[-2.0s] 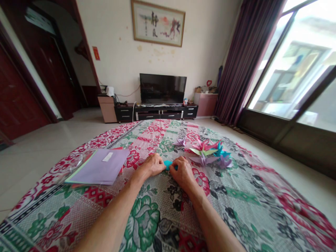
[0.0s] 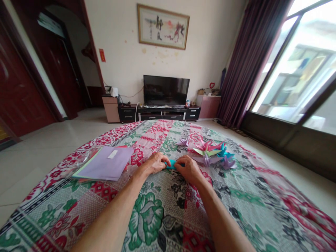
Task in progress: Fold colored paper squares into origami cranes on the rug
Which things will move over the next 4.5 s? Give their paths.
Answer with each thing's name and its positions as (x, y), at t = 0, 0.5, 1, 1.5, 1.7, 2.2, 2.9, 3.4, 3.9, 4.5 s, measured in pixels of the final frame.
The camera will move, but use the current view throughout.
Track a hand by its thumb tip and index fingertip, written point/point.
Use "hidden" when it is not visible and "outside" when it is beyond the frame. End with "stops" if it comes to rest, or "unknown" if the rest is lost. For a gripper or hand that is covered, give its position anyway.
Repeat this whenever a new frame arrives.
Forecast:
teal folded paper: (172, 164) (173, 164) (172, 164) (172, 163) (173, 163) (173, 164) (172, 169) (172, 154) (171, 166) (174, 167)
left hand: (164, 166)/(169, 166) (164, 166)/(170, 166) (165, 166)/(170, 166) (170, 166)/(169, 167) (169, 167)/(169, 167) (162, 167)/(169, 166) (163, 159)/(168, 155) (167, 157)/(172, 151) (165, 162)/(171, 159) (167, 165)/(172, 166)
right hand: (177, 164)/(175, 167) (178, 164)/(176, 166) (175, 166)/(174, 165) (175, 165)/(173, 165) (176, 166)/(174, 166) (179, 166)/(175, 161) (180, 167)/(177, 169) (179, 156)/(179, 158) (178, 162)/(175, 162) (180, 163)/(176, 163)

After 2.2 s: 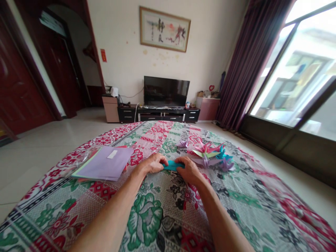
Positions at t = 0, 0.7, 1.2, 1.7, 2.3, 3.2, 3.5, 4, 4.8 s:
teal folded paper: (172, 165) (171, 170) (172, 155) (170, 167) (173, 168) (172, 166) (171, 167) (174, 167) (195, 176)
left hand: (161, 167)/(168, 167) (162, 159)/(168, 155) (167, 158)/(171, 152) (164, 163)/(170, 159) (166, 165)/(171, 167) (168, 168)/(170, 170) (168, 170)/(170, 170) (168, 168)/(169, 170) (185, 175)/(186, 177)
right hand: (178, 167)/(174, 162) (179, 168)/(176, 169) (178, 157)/(178, 159) (177, 163)/(174, 163) (180, 164)/(175, 164) (175, 169)/(172, 170) (175, 168)/(172, 170) (174, 169)/(171, 169) (204, 180)/(200, 171)

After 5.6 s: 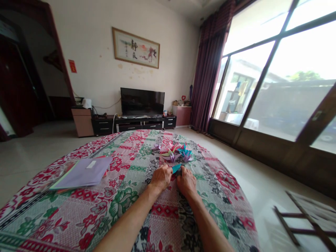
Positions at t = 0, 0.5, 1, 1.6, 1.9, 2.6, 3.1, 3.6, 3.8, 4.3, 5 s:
teal folded paper: (176, 169) (177, 168) (176, 168) (176, 168) (176, 168) (176, 168) (174, 166) (166, 161) (166, 161) (160, 158) (158, 158)
purple origami crane: (172, 158) (172, 158) (172, 158) (172, 158) (172, 158) (172, 158) (172, 158) (172, 158) (172, 158) (170, 157) (165, 156)
left hand: (171, 172)/(171, 175) (172, 172)/(172, 174) (171, 172)/(172, 174) (171, 172)/(172, 174) (172, 172)/(172, 174) (172, 172)/(172, 174) (169, 169)/(170, 171) (160, 164)/(162, 166) (160, 164)/(162, 167) (156, 160)/(157, 163) (154, 159)/(156, 162)
right hand: (181, 175)/(180, 168) (186, 171)/(192, 168) (187, 169)/(193, 163) (189, 168)/(189, 165) (194, 167)/(193, 161) (189, 163)/(189, 160) (188, 161)/(185, 161) (179, 164)/(175, 157) (177, 164)/(173, 160) (176, 164)/(173, 160) (173, 160)/(170, 160)

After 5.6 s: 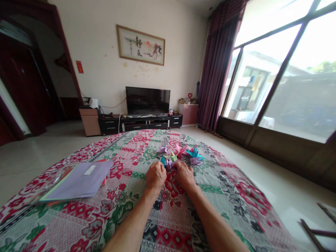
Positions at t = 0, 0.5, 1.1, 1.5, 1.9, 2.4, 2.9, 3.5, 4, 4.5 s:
teal folded paper: (163, 162) (158, 163) (158, 161) (159, 161) (158, 161) (158, 162) (157, 161) (157, 161) (144, 157) (147, 158)
left hand: (160, 166)/(162, 168) (155, 164)/(157, 165) (154, 164)/(156, 165) (155, 164)/(157, 165) (155, 164)/(157, 165) (155, 164)/(157, 165) (154, 164)/(155, 165) (153, 164)/(155, 164) (140, 160)/(143, 161) (143, 162)/(145, 162)
right hand: (179, 170)/(173, 167) (182, 169)/(177, 168) (183, 160)/(179, 156) (180, 145)/(177, 154) (173, 151)/(172, 151) (177, 161)/(172, 159) (180, 158)/(174, 154) (184, 155)/(178, 155) (165, 162)/(161, 160) (158, 161)/(158, 158)

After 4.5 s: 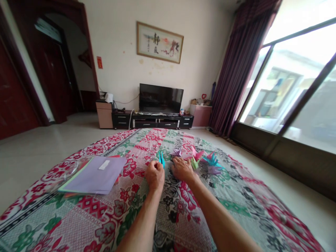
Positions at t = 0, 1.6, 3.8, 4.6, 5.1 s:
teal folded paper: (162, 160) (162, 161) (155, 162) (167, 163) (166, 164)
left hand: (157, 163)/(159, 164) (158, 164)/(160, 164) (149, 162)/(151, 162) (163, 163)/(163, 163) (162, 164)/(162, 164)
right hand: (172, 165)/(171, 161) (186, 153)/(183, 152) (171, 147)/(169, 144) (204, 159)/(201, 157) (248, 169)/(236, 162)

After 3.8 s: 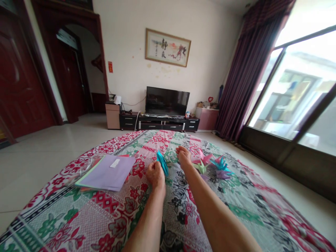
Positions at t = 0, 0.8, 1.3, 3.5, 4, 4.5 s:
teal folded paper: (163, 163) (175, 164) (174, 165) (229, 176) (224, 174) (179, 163)
left hand: (157, 162)/(159, 163) (171, 164)/(171, 165) (170, 165)/(170, 166) (222, 177)/(224, 181) (218, 174)/(219, 176) (175, 164)/(176, 165)
right hand: (178, 149)/(176, 146) (213, 162)/(210, 160) (260, 176)/(247, 168) (264, 174)/(265, 169) unknown

